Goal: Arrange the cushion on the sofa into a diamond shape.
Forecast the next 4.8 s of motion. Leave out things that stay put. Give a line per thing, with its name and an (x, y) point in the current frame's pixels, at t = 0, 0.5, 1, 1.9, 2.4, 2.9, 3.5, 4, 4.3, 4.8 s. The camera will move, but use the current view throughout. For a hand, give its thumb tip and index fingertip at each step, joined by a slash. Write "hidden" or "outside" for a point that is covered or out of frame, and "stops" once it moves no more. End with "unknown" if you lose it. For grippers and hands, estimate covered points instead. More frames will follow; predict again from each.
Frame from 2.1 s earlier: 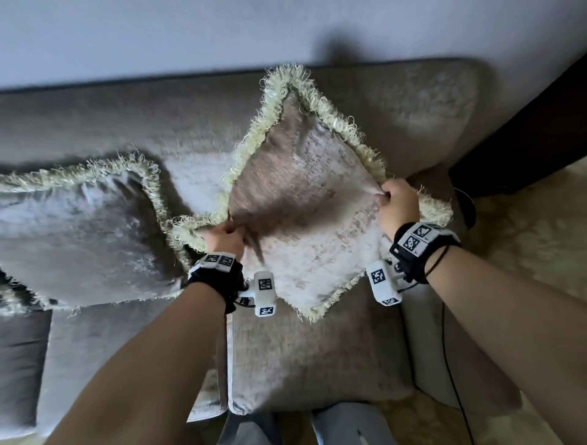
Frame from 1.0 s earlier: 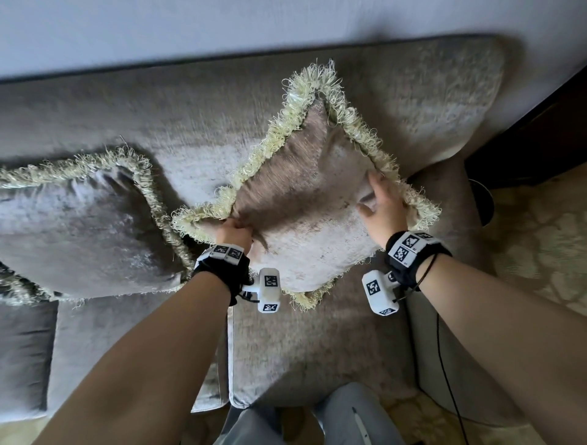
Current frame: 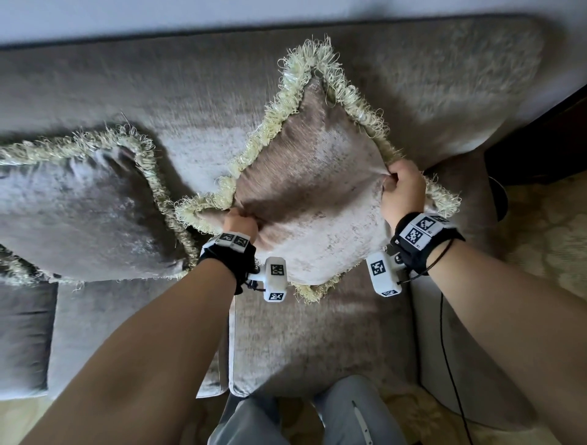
fringed taupe velvet cushion: (314, 188) (322, 191) (323, 193) (252, 220) stops
fringed taupe velvet cushion: (84, 211) (84, 211) (84, 211) (84, 211) (84, 211) (84, 211) (96, 206) (79, 210) (24, 195) (41, 189)
left hand: (252, 226)/(248, 215) (261, 230)/(263, 217) (268, 233)/(264, 221) (118, 259)/(126, 247) outside outside (20, 193)/(2, 170) outside outside outside
right hand: (398, 178)/(391, 179) (403, 183)/(398, 183) (387, 201)/(386, 194) (248, 234)/(259, 198) (73, 284)/(100, 252) (101, 257)/(134, 239) (126, 238)/(148, 235) (128, 238)/(128, 242) (75, 213)/(62, 226) (69, 193)/(74, 206)

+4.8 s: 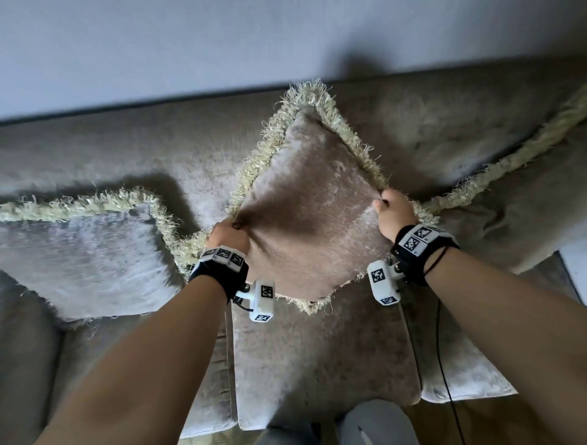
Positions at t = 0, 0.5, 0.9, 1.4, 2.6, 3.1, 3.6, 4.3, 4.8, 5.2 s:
fringed taupe velvet cushion: (309, 204) (304, 202) (303, 199) (303, 205) (201, 236) stops
fringed taupe velvet cushion: (83, 257) (83, 257) (83, 257) (83, 257) (83, 257) (83, 257) (101, 252) (95, 266) (89, 248) (110, 248)
left hand: (243, 234)/(243, 229) (244, 222)/(241, 224) (244, 216)/(239, 194) (249, 219)/(237, 194) outside/(4, 311) (0, 313)/(8, 291) (45, 250)/(37, 222) (13, 276)/(1, 266) outside outside
right hand: (380, 200)/(382, 211) (375, 194)/(371, 204) (342, 192)/(354, 162) (344, 190)/(357, 165) (147, 312)/(160, 270) (131, 316)/(150, 298) (142, 288)/(172, 266) (115, 281)/(127, 287) (78, 249)/(69, 260) (93, 236)/(101, 244)

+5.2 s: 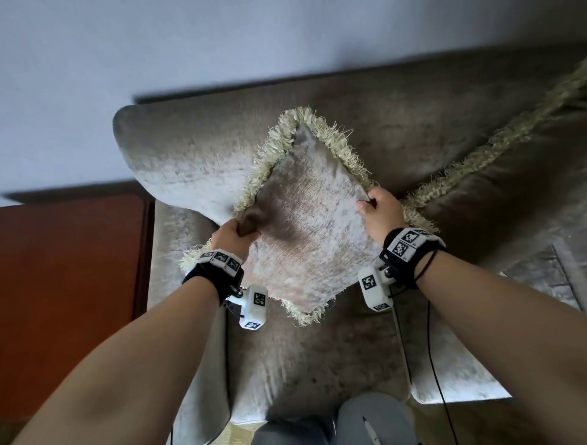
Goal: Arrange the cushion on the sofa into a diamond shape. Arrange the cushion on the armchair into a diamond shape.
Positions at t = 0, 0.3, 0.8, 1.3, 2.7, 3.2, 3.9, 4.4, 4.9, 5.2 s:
left hand: (258, 233)/(248, 234) (250, 218)/(242, 217) (248, 214)/(239, 213) (252, 218)/(234, 214) (78, 405)/(44, 392) outside outside outside unknown
right hand: (360, 201)/(367, 209) (353, 192)/(361, 202) (344, 185)/(347, 190) (338, 187)/(344, 190) (180, 311)/(185, 272) outside outside outside outside outside

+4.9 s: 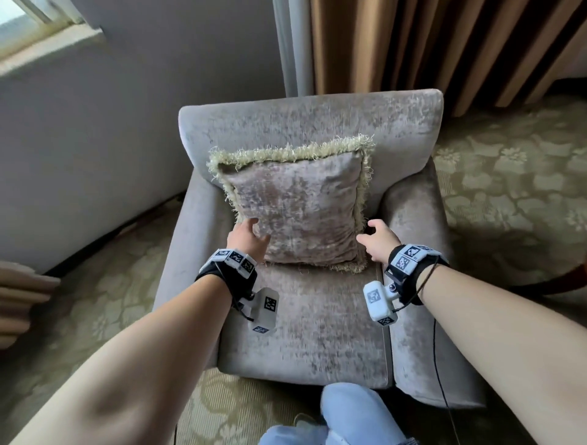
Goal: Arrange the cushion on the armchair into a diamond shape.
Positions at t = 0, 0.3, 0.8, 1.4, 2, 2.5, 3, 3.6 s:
fringed grey velvet cushion: (298, 206) (298, 206) (300, 199) (289, 207) (295, 181) (296, 182) (296, 190) (295, 189)
left hand: (267, 232)/(255, 218) (277, 202)/(268, 188) (289, 197)/(279, 173) (255, 201)/(259, 202) (255, 193)/(254, 195) (256, 192)/(255, 195) (256, 195)/(258, 194) (250, 200)/(256, 198)
right hand: (353, 236)/(365, 222) (343, 223)/(354, 215) (336, 224)/(358, 215) (315, 226)/(324, 230) (327, 172)/(332, 179) (326, 179)/(332, 188) (325, 187)/(328, 189) (321, 189)/(324, 192)

